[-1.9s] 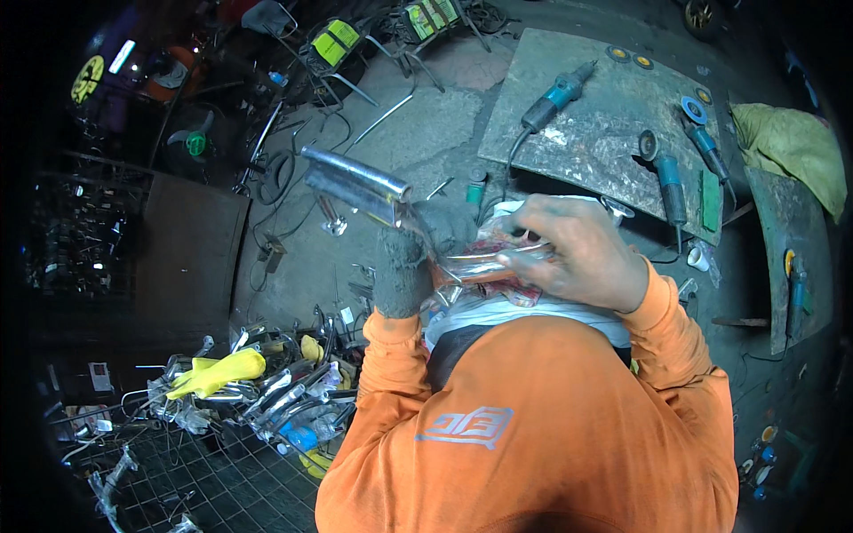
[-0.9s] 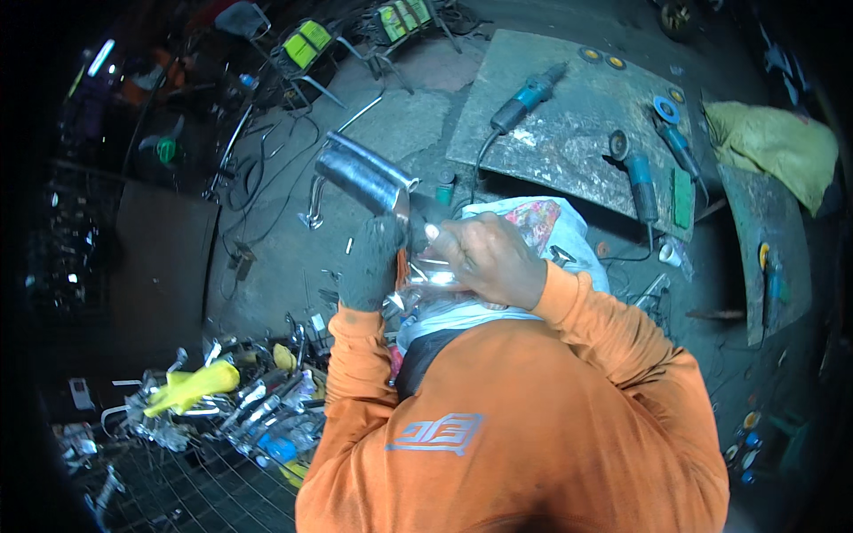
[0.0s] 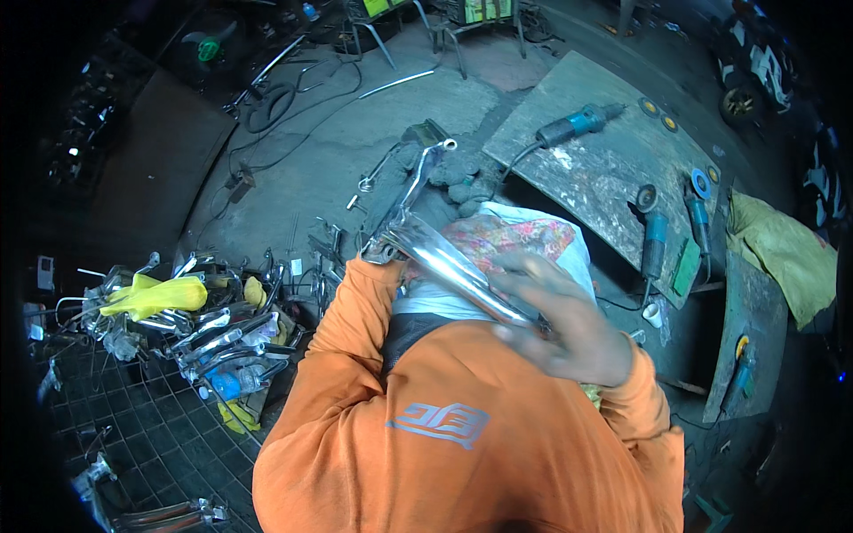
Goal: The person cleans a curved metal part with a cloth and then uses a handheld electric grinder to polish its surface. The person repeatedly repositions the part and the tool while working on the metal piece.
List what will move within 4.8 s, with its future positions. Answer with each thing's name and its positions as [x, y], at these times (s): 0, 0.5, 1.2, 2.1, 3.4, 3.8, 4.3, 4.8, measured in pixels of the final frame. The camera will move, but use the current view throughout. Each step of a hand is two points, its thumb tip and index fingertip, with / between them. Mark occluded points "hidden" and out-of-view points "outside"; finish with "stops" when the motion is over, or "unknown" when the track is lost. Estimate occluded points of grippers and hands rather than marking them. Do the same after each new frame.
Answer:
curved chrome metal part: [416, 240] [436, 250] [442, 257] [452, 250] [460, 245] [464, 248] [461, 249] [455, 246]
left hand: [422, 156]/[441, 163] [460, 158]/[477, 174] [483, 189]/[486, 206] [379, 176]/[423, 169] [362, 197]/[423, 202] [402, 223]/[406, 203] [426, 233]/[405, 208] [389, 211]/[412, 206]
right hand: [510, 326]/[497, 279] [498, 263]/[462, 225] [480, 261]/[464, 231] [553, 307]/[567, 287] [570, 212]/[589, 183] [583, 223]/[602, 182] [572, 220]/[592, 175] [564, 216]/[581, 171]

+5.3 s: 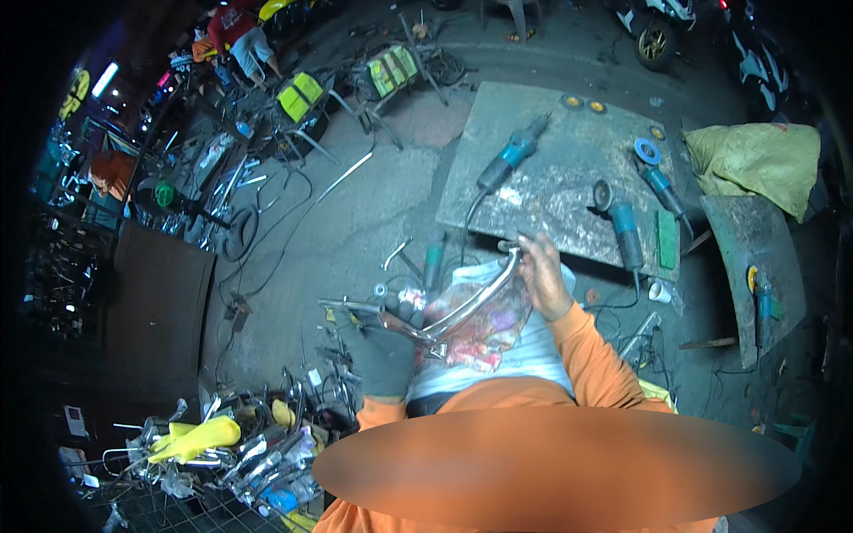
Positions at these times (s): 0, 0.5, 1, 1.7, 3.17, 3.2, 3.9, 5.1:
curved chrome metal part: [437, 329] [373, 341] [381, 251] [519, 208] [537, 230] [537, 230] [521, 207] [548, 171]
long teal and grey straight grinder: [513, 153] [513, 153] [539, 167] [566, 252] [511, 285] [517, 284] [553, 286] [610, 290]
left hand: [344, 313]/[377, 303] [293, 334]/[301, 327] [333, 214]/[339, 218] [542, 152]/[534, 154] [518, 270]/[511, 234] [527, 270]/[522, 235] [546, 149]/[523, 136] [569, 186]/[551, 159]
right hand: [523, 239]/[516, 232] [520, 178]/[528, 185] [543, 177]/[539, 180] [565, 277]/[555, 275] [504, 290]/[499, 273] [510, 288]/[505, 274] [545, 296]/[536, 298] [609, 297]/[590, 302]

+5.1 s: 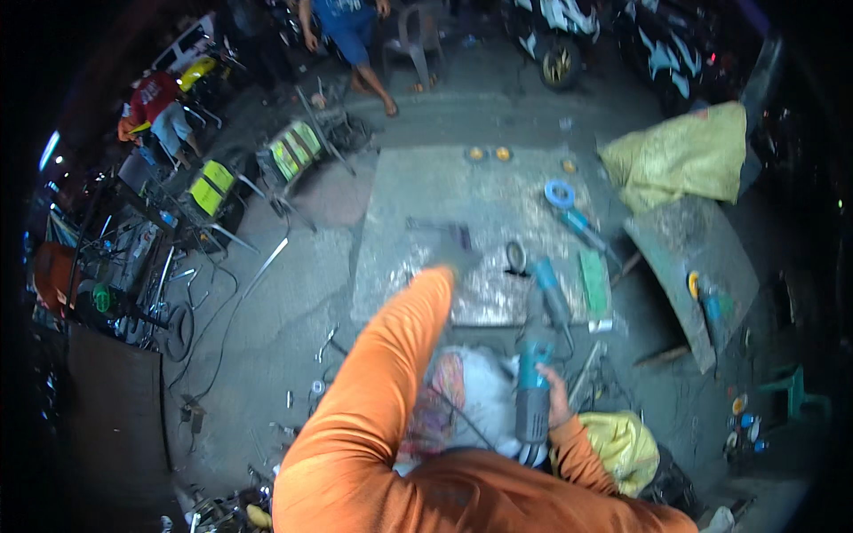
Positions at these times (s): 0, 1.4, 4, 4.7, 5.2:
curved chrome metal part: [456, 243] [453, 284] [452, 264] stops
long teal and grey straight grinder: [534, 366] [495, 357] [486, 339] stops
dark tinted glasses: hidden hidden hidden [357, 532] outside
left hand: [481, 252]/[458, 226] [470, 228]/[459, 240] outside outside outside
right hand: [539, 363]/[521, 371] [483, 357]/[484, 351] [486, 337]/[477, 341] [483, 340]/[477, 348] [482, 342]/[474, 346]

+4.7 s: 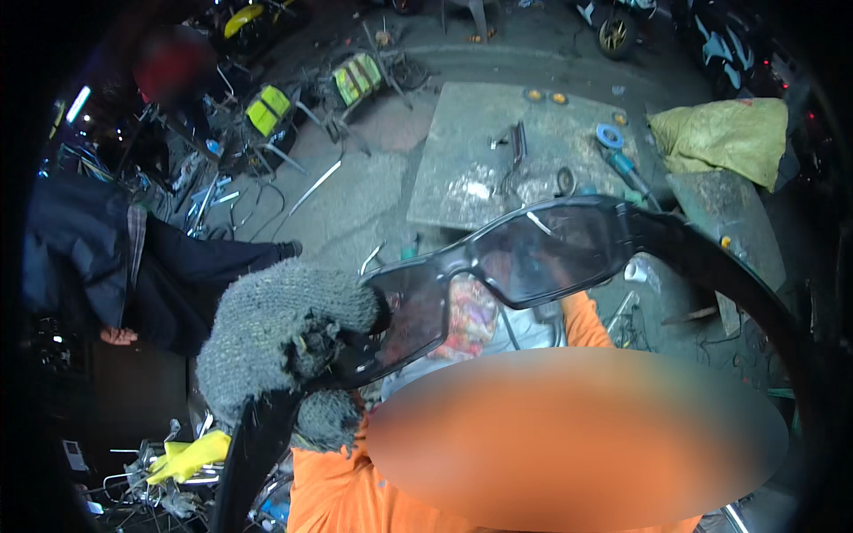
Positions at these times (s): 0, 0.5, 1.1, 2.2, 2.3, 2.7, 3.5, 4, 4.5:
dark tinted glasses: [464, 260] [483, 328] [411, 210] [450, 333] [456, 336] [432, 347] hidden hidden hidden
left hand: [343, 395]/[314, 352] [425, 342]/[418, 314] [397, 211]/[395, 197] [337, 422]/[320, 358] [340, 441]/[321, 381] [295, 499]/[317, 410] [297, 462]/[283, 370] [353, 423]/[381, 291] [514, 115]/[512, 103]

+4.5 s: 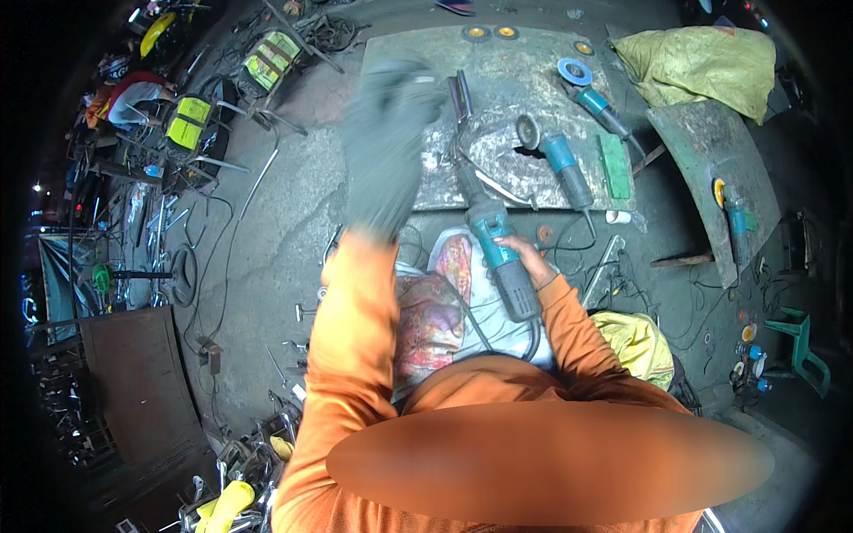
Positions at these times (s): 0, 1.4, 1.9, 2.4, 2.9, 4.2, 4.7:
curved chrome metal part: [460, 140] [466, 158] [464, 157] [461, 158] [463, 161] [465, 161] [490, 178]
left hand: [431, 87]/[428, 66] [481, 100]/[456, 84] [479, 99]/[461, 90] [479, 98]/[456, 78] [472, 99]/[454, 86] [476, 99]/[464, 93] [475, 104]/[450, 87]
right hand: [497, 240]/[488, 245] [501, 241]/[489, 241] [511, 238]/[495, 245] [507, 233]/[493, 236] [506, 233]/[490, 241] [512, 234]/[492, 239] [518, 230]/[498, 240]

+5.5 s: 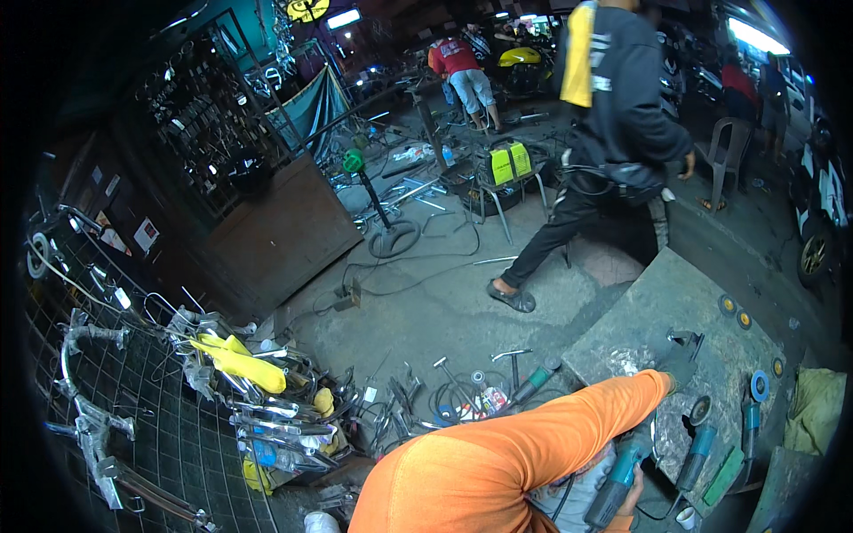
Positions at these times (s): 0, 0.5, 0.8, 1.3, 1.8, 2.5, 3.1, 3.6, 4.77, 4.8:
curved chrome metal part: [654, 413] [651, 399] [651, 398] [650, 395] [651, 394] [650, 394] [650, 415] [653, 408] [633, 383] [632, 381]
left hand: [697, 364]/[694, 344] [691, 363]/[690, 342] [689, 366]/[687, 347] [689, 366]/[687, 346] [689, 366]/[689, 342] [690, 364]/[688, 340] [686, 364]/[683, 338] [690, 363]/[682, 346] [666, 351]/[656, 354] [664, 350]/[653, 354]
right hand: [641, 464]/[619, 465] [628, 468]/[613, 463] [628, 464]/[614, 461] [625, 469]/[611, 465] [630, 467]/[610, 461] [632, 471]/[613, 463] [641, 465]/[622, 464] [642, 463]/[619, 462] [617, 456]/[603, 458] [617, 454]/[603, 455]

